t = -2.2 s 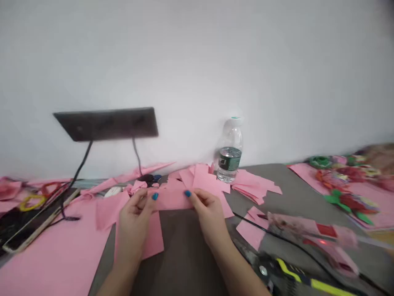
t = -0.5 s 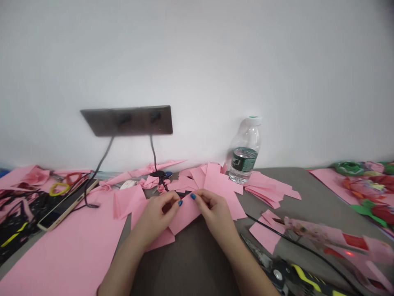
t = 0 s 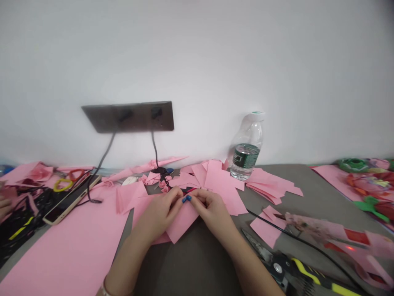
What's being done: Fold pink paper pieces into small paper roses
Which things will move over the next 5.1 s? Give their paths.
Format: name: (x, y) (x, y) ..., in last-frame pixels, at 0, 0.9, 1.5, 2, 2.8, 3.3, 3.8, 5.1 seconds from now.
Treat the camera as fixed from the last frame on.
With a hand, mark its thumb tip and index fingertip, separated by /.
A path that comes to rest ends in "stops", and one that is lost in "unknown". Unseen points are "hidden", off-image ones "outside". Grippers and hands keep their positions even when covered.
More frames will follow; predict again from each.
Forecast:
pink paper square: (182, 220) (181, 202) (178, 201) (183, 205) (185, 205) (184, 193) (195, 192) (188, 190)
left hand: (184, 198)/(182, 205) (170, 185)/(172, 191) (168, 185)/(170, 191) (174, 188)/(176, 194) (176, 189)/(177, 196) (173, 186)/(181, 189) (194, 203)/(196, 190) (175, 191)/(175, 200)
right hand: (187, 196)/(183, 202) (175, 211)/(190, 223) (177, 221)/(182, 228) (185, 196)/(190, 213) (195, 188)/(197, 211) (181, 199)/(190, 201) (196, 185)/(198, 194) (196, 187)/(200, 190)

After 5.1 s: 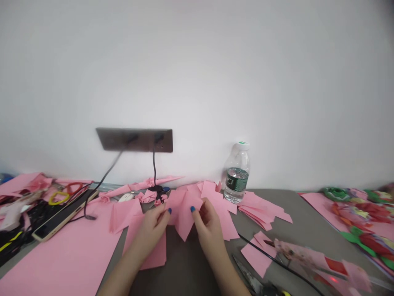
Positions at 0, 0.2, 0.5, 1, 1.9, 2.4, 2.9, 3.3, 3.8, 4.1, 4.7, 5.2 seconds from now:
left hand: (171, 211)/(171, 220) (171, 206)/(169, 217) (162, 202)/(166, 189) (164, 212)/(169, 206) (169, 220)/(174, 221) (170, 223)/(181, 209) (171, 222)/(178, 221) (177, 209)/(171, 198) (179, 208)/(180, 203) (177, 209)/(176, 203) (180, 210)/(175, 210) (180, 213)/(180, 213)
right hand: (191, 208)/(194, 211) (196, 204)/(198, 206) (200, 202)/(199, 198) (194, 209)/(193, 213) (193, 204)/(193, 204) (189, 208)/(189, 212) (185, 211)/(187, 214) (184, 211)/(184, 213) (182, 212)/(183, 208) (181, 213)/(182, 211) (184, 212)/(188, 204) (185, 213)/(186, 202)

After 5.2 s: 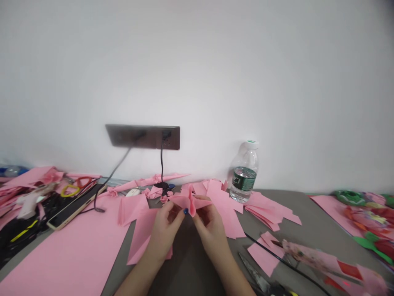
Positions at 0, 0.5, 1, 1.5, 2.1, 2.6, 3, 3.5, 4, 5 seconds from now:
pink paper square: (190, 203) (187, 199) (189, 204) (158, 186) (164, 190) (166, 191) (167, 191) (168, 194) (166, 192) (187, 206)
pile of pink paper scraps: (222, 205) (222, 205) (222, 205) (222, 205) (227, 210) (236, 213) (237, 213) (238, 210) stops
left hand: (186, 209)/(186, 209) (188, 208)/(187, 203) (186, 219)/(192, 210) (163, 192)/(164, 192) (169, 197)/(169, 201) (172, 196)/(170, 202) (171, 198)/(170, 202) (171, 201)/(168, 208) (170, 199)/(168, 208) (185, 207)/(187, 219)
right hand: (192, 209)/(192, 198) (194, 210)/(188, 210) (192, 210)/(189, 211) (195, 212)/(189, 200) (185, 218)/(186, 199) (189, 210)/(194, 195) (195, 208)/(200, 200) (204, 204)/(208, 194) (210, 206)/(208, 193) (191, 205)/(189, 207)

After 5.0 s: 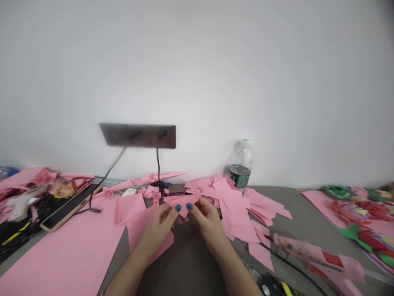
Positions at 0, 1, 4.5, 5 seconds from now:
pink paper square: (183, 204) (180, 209) (164, 196) (180, 207)
left hand: (182, 205)/(183, 217) (180, 203)/(174, 213) (155, 188)/(161, 194) (166, 199)/(168, 206)
right hand: (187, 204)/(185, 205) (192, 199)/(192, 215) (199, 207)/(200, 203) (200, 200)/(193, 196)

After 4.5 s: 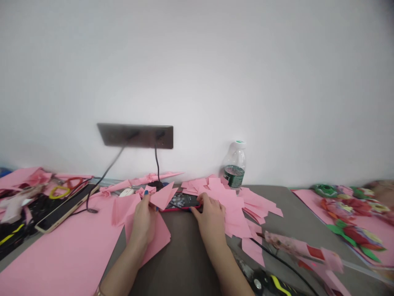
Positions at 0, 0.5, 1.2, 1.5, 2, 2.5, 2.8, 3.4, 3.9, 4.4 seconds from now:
pink paper square: (161, 197) (177, 206) (176, 206) (178, 209) (177, 205) (172, 206) (170, 205) (176, 201) (179, 211) (181, 210)
left hand: (153, 189)/(159, 194) (164, 199)/(166, 206) (184, 205)/(183, 207) (176, 200)/(179, 217) (182, 205)/(184, 209) (177, 201)/(181, 204) (175, 199)/(177, 202) (175, 201)/(174, 199) (178, 203)/(176, 201) (181, 204)/(178, 200)
right hand: (196, 206)/(197, 203) (197, 199)/(190, 196) (185, 201)/(186, 192) (189, 198)/(187, 190) (186, 201)/(190, 198) (187, 205)/(179, 207) (184, 208)/(173, 211) (180, 207)/(185, 207) (185, 204)/(185, 201) (185, 202)/(184, 205)

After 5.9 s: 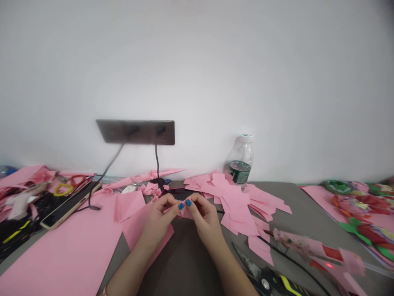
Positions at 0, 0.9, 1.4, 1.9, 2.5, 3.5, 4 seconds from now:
pink paper square: (185, 210) (185, 212) (186, 211) (187, 210) (187, 209) (171, 207) (173, 205)
left hand: (182, 203)/(177, 212) (180, 202)/(176, 211) (181, 204)/(177, 214) (185, 203)/(178, 217) (188, 209)/(180, 218) (172, 194)/(176, 201) (173, 194)/(178, 201)
right hand: (187, 199)/(187, 208) (188, 200)/(187, 209) (190, 199)/(188, 208) (192, 197)/(190, 207) (190, 197)/(188, 207) (175, 214)/(169, 211) (178, 212)/(171, 215)

